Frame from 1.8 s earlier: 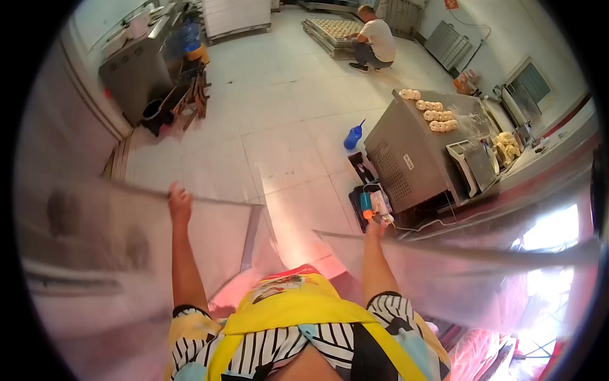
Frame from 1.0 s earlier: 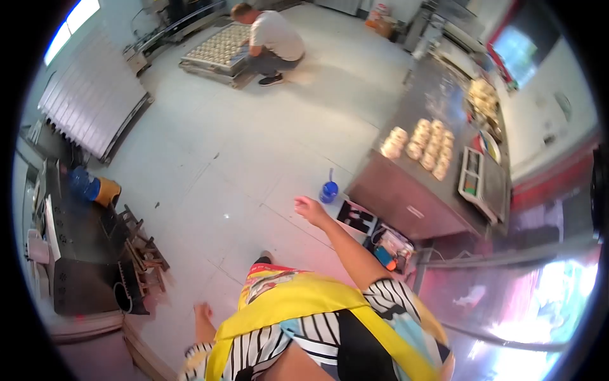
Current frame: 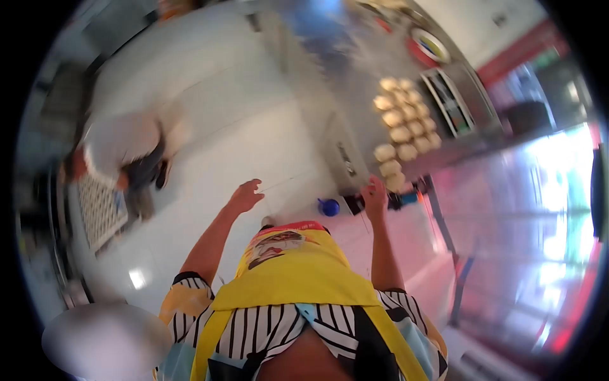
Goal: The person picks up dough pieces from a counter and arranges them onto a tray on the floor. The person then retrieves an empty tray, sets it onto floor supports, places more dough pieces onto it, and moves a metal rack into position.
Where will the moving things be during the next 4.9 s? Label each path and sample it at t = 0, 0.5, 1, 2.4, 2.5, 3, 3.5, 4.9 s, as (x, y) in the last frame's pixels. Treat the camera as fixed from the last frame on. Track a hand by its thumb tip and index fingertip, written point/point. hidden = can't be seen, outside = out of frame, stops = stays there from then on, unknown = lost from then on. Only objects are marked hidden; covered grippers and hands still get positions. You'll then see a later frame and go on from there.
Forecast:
twisted dough bun: (384, 152) (385, 154) hidden (351, 68) (350, 68) (289, 117) (204, 205) (105, 270)
twisted dough bun: (390, 168) (391, 167) (364, 132) (361, 59) (361, 59) (350, 62) (189, 185) (95, 266)
twisted dough bun: (395, 181) (396, 177) hidden (372, 63) (372, 63) (358, 64) (186, 174) (93, 264)
twisted dough bun: (383, 102) (383, 102) (383, 102) (398, 104) (384, 108) (327, 117) (240, 141) (108, 209)
twisted dough bun: (392, 118) (392, 118) (392, 118) (392, 118) (392, 118) (366, 96) (248, 141) (117, 204)
left hand: (261, 201)/(258, 186) (379, 155)/(397, 143) (363, 125)/(370, 123) (351, 63)/(364, 51) (350, 64)/(363, 51) (343, 64)/(346, 63) (184, 188)/(190, 178) (94, 264)/(96, 263)
right hand: (359, 191)/(368, 179) (387, 176)/(408, 161) (363, 131)/(375, 120) (397, 89)/(395, 75) (386, 87)/(385, 73) (352, 72)/(354, 66) (217, 131)/(210, 138) (102, 215)/(103, 212)

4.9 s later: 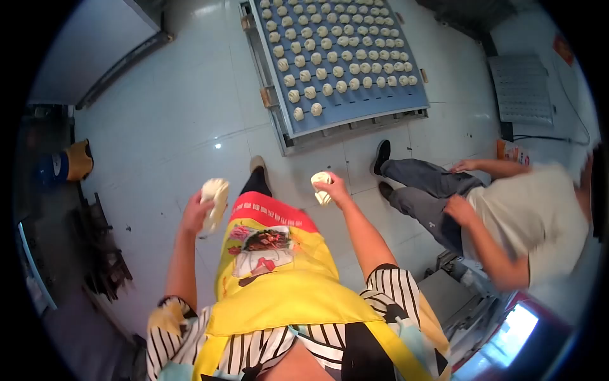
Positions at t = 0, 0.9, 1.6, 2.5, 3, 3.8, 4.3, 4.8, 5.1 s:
twisted dough bun: (209, 219) (337, 105) (330, 106) stops
twisted dough bun: (213, 203) hidden hidden (346, 101) stops
twisted dough bun: (217, 189) (356, 99) (352, 99) (353, 100) (357, 102) stops
twisted dough bun: (321, 181) (366, 98) (362, 94) (365, 101) (374, 96) (374, 96) (373, 96) (374, 99) (375, 95)
twisted dough bun: (324, 195) hidden (383, 110) (383, 110) (383, 110) (385, 103) (386, 98) stops
left hand: (217, 200)/(221, 187) (353, 106)/(354, 94) (335, 118)/(329, 106) (350, 106)/(351, 95) (348, 106)/(347, 95) (370, 100)/(371, 90) (377, 99)/(379, 93) stops
right hand: (317, 183)/(320, 173) (369, 106)/(364, 94) (334, 107)/(329, 96) (368, 108)/(361, 99) (358, 105)/(355, 96) (378, 100)/(376, 89) (386, 97)/(387, 88) stops

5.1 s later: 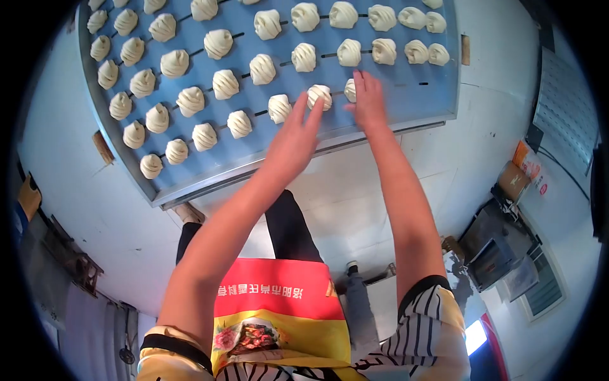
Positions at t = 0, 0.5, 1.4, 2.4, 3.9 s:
twisted dough bun: hidden hidden hidden (278, 372) outside
twisted dough bun: hidden hidden hidden (269, 377) outside
twisted dough bun: hidden hidden hidden outside (335, 355)
left hand: (313, 139)/(318, 101) (152, 298)/(135, 273) outside (277, 377)/(281, 377) outside
right hand: (351, 103)/(359, 76) (492, 253)/(509, 253) (198, 377)/(203, 375) outside (326, 359)/(336, 354)

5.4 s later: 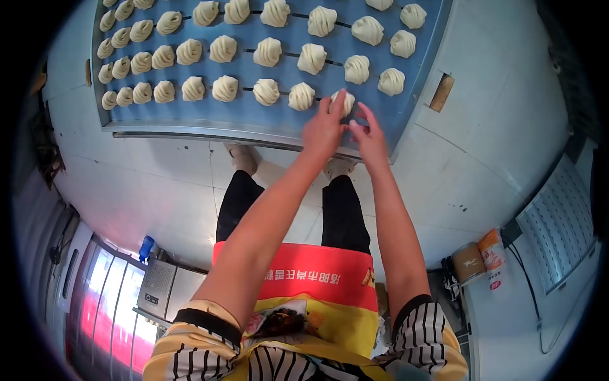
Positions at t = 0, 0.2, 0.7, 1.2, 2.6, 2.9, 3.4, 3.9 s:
twisted dough bun: hidden hidden (387, 128) (370, 106) (374, 118) stops
left hand: (341, 125)/(342, 94) (328, 133)/(324, 98) (385, 122)/(377, 99) (344, 116)/(350, 92) (275, 133)/(270, 104) (267, 104)/(267, 80) (259, 104)/(267, 82) (300, 111)/(306, 84)
right hand: (347, 125)/(360, 105) (334, 119)/(350, 90) (380, 134)/(390, 118) (364, 121)/(384, 101) (361, 135)/(386, 113) (286, 113)/(301, 80) (289, 107)/(298, 81) (331, 115)/(343, 91)

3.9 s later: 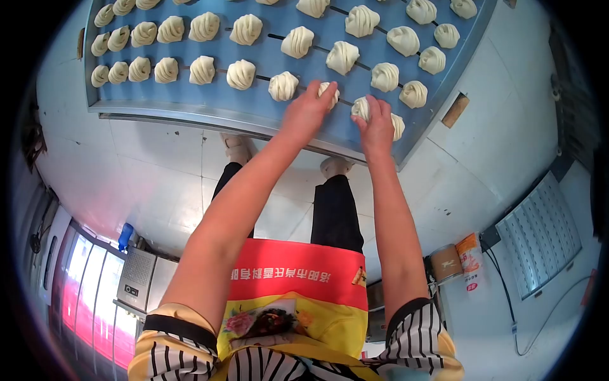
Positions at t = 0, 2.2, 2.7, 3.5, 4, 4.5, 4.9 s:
large slotted metal tray with wooden handles: (540, 233) (540, 233) (540, 233) (541, 219) (548, 212) (560, 196) (550, 190)
left hand: (323, 111)/(336, 84) (546, 211)/(548, 205) (551, 235)/(553, 230) (548, 252)/(544, 250) (550, 248)/(546, 246) (559, 252)/(556, 247) (527, 268)/(526, 259)
right hand: (353, 119)/(369, 97) (512, 285)/(510, 283) (538, 293)/(537, 294) (545, 294)/(544, 291) (546, 302)/(547, 298) (548, 321)/(550, 317) (555, 324)/(559, 321)

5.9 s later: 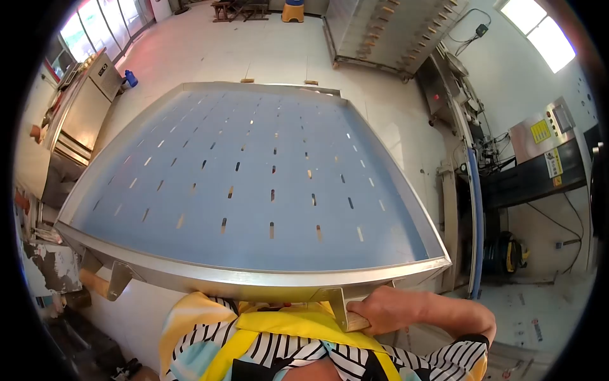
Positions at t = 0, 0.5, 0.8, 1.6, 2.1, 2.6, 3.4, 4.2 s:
large slotted metal tray with wooden handles: (262, 171) (280, 140) (283, 128) (275, 151) (271, 139) (269, 138) (252, 135) (270, 138)
left hand: (207, 297)/(212, 297) (249, 216)/(255, 218) (270, 174)/(274, 177) (189, 195)/(196, 188) (204, 195)/(203, 198) (200, 203)/(203, 204) (217, 205)/(217, 206) (235, 280)/(226, 287)
right hand: (365, 327)/(355, 309) (381, 177)/(371, 170) (361, 142)/(356, 138) (326, 199)/(324, 191) (319, 211)/(319, 204) (316, 214)/(316, 207) (234, 194)/(228, 186) (266, 193)/(262, 178)

